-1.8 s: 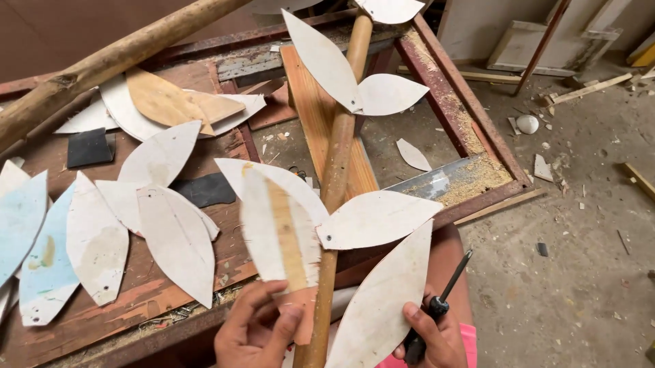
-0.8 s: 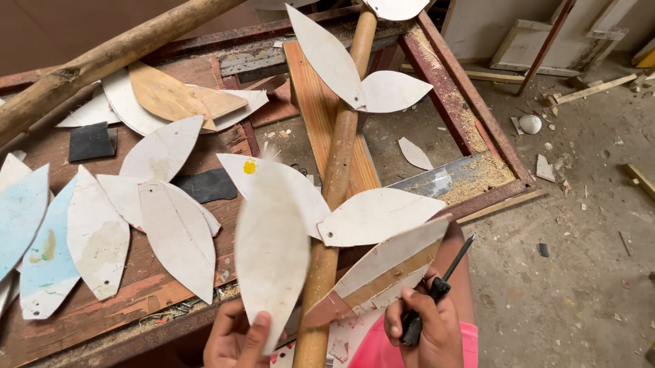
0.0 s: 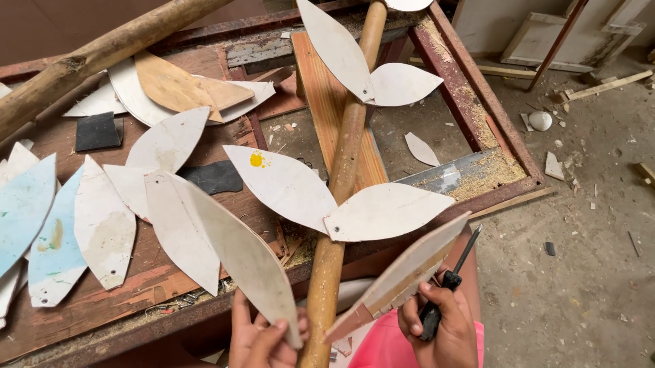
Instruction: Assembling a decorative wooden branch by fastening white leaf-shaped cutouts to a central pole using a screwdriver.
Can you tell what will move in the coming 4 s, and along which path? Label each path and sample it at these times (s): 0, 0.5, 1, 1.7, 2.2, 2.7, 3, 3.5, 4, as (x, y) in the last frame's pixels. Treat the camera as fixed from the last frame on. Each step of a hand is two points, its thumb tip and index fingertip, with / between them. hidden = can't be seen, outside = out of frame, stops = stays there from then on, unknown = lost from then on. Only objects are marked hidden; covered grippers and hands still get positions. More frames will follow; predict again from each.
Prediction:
white leaf cutout with rust-colored stains and striped back: (401, 278) (427, 306) (417, 294) (396, 306) (385, 310) (374, 320) (374, 325) (369, 330) (370, 336)
plain off-white leaf cutout: (244, 256) (270, 279) (271, 277) (235, 316) (239, 311) (228, 326) (238, 322) (237, 327) (235, 332)
black-handled screwdriver: (449, 281) (449, 252) (467, 288) (430, 308) (420, 315) (412, 326) (413, 335) (409, 342) (406, 351)
left hand: (289, 325)/(253, 278) (317, 326)/(267, 284) (321, 330)/(283, 295) (238, 324)/(270, 284) (256, 337)/(278, 290) (272, 341)/(274, 309) (291, 342)/(248, 349) (260, 349)/(263, 336) (207, 364)/(262, 309)
right hand: (424, 285)/(437, 279) (480, 285)/(465, 231) (439, 303)/(427, 247) (415, 306)/(406, 276) (402, 312)/(403, 282) (394, 322)/(395, 301) (396, 330)/(393, 315) (390, 334)/(387, 321) (392, 338)/(387, 326)

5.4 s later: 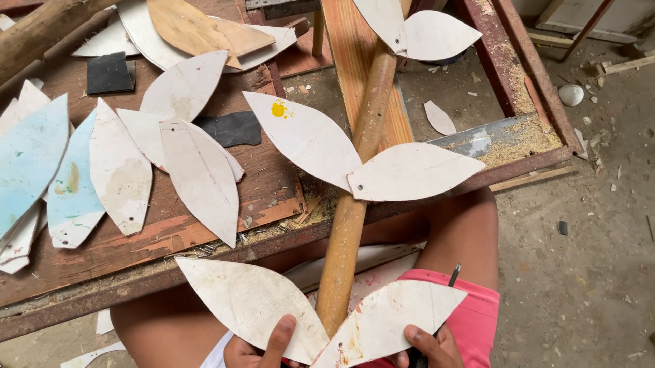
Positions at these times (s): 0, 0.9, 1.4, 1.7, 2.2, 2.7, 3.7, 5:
white leaf cutout with rust-colored stains and striped back: (391, 320) (395, 322) (416, 311) (380, 331) (384, 330) (390, 328) stops
plain off-white leaf cutout: (256, 307) (258, 307) (247, 308) (246, 308) (249, 316) (245, 322) (261, 316) (272, 318)
black-handled screwdriver: (431, 332) (436, 335) (454, 334) (423, 345) (427, 341) (426, 340) (419, 340) (422, 335)
left hand: (295, 318)/(284, 343) (299, 340)/(273, 308) (279, 339)/(257, 317) (290, 343)/(264, 319) (292, 350)/(262, 321) (278, 363)/(253, 330) (292, 354)/(267, 320) (305, 363)/(277, 323)
right hand: (408, 327)/(397, 313) (413, 328)/(399, 318) (436, 320)/(426, 312) (398, 339)/(385, 327) (401, 336)/(398, 317) (402, 334)/(394, 320) (394, 336)/(389, 316) (393, 335)/(394, 314)

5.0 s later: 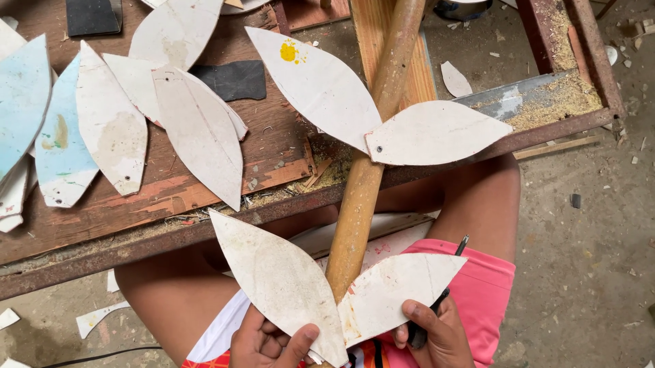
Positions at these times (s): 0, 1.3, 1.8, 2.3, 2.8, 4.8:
white leaf cutout with rust-colored stains and striped back: (397, 293) (397, 298) (397, 300) (397, 301) (396, 339) (439, 255)
plain off-white leaf cutout: (279, 283) (281, 285) (281, 292) (285, 290) (237, 337) hidden
black-handled screwdriver: (434, 304) (437, 309) (438, 310) (438, 311) (445, 342) (490, 271)
left hand: (313, 327)/(284, 288) (318, 330)/(287, 290) (322, 332)/(278, 290) (323, 333)/(278, 289) (301, 344)/(267, 294) unknown
right hand: (405, 303)/(404, 282) (407, 308)/(398, 296) (407, 309)/(397, 298) (408, 310)/(402, 297) (402, 349)/(395, 343) (460, 265)/(447, 286)

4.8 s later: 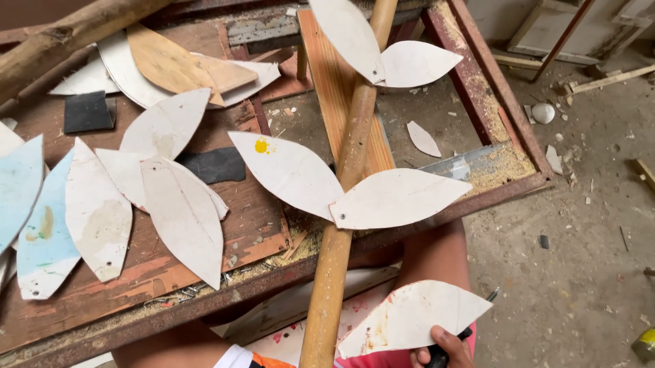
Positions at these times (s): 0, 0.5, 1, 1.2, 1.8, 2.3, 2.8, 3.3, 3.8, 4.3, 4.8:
white leaf cutout with rust-colored stains and striped back: (416, 318) (424, 313) (438, 318) (440, 318) (385, 271) (338, 253) (365, 251) (369, 261) (382, 274) (391, 272) (388, 276)
plain off-white leaf cutout: hidden hidden (336, 288) (342, 272) (219, 266) (201, 238) (192, 225) (173, 232) stops
black-handled screwdriver: (464, 332) (471, 333) (480, 342) (480, 343) (443, 290) (404, 260) (428, 258) (433, 265) (436, 270) (449, 270) (446, 269)
right hand: (436, 327)/(426, 350) (433, 337)/(421, 343) (428, 322)/(421, 328) (438, 302)/(431, 309) (404, 282)/(429, 254) (361, 259)/(371, 268) (388, 255)/(393, 251) (404, 258)/(396, 255) (413, 259)/(428, 220) (420, 259)/(433, 219) (418, 259)/(411, 242)

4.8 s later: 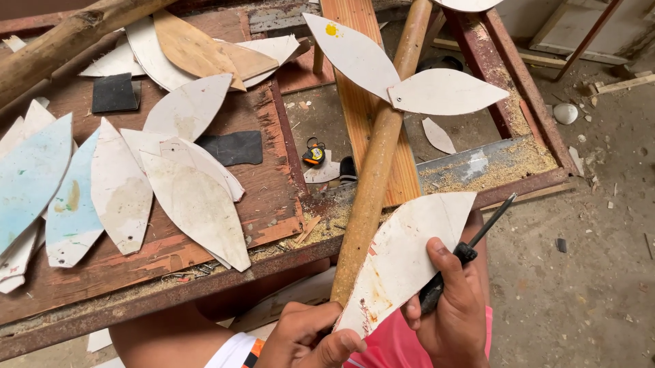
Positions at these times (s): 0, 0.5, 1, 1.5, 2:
white leaf cutout with rust-colored stains and striped back: (405, 257) (407, 261) (406, 268) (411, 267) (37, 160)
left hand: (359, 335)/(331, 352) (360, 332)/(355, 354) (376, 336)/(361, 350) (368, 330)/(379, 340) (36, 235)/(49, 246)
right hand: (435, 242)/(429, 227) (437, 247)/(436, 229) (432, 252)/(398, 255) (442, 255)/(410, 249) (459, 248)/(415, 247)

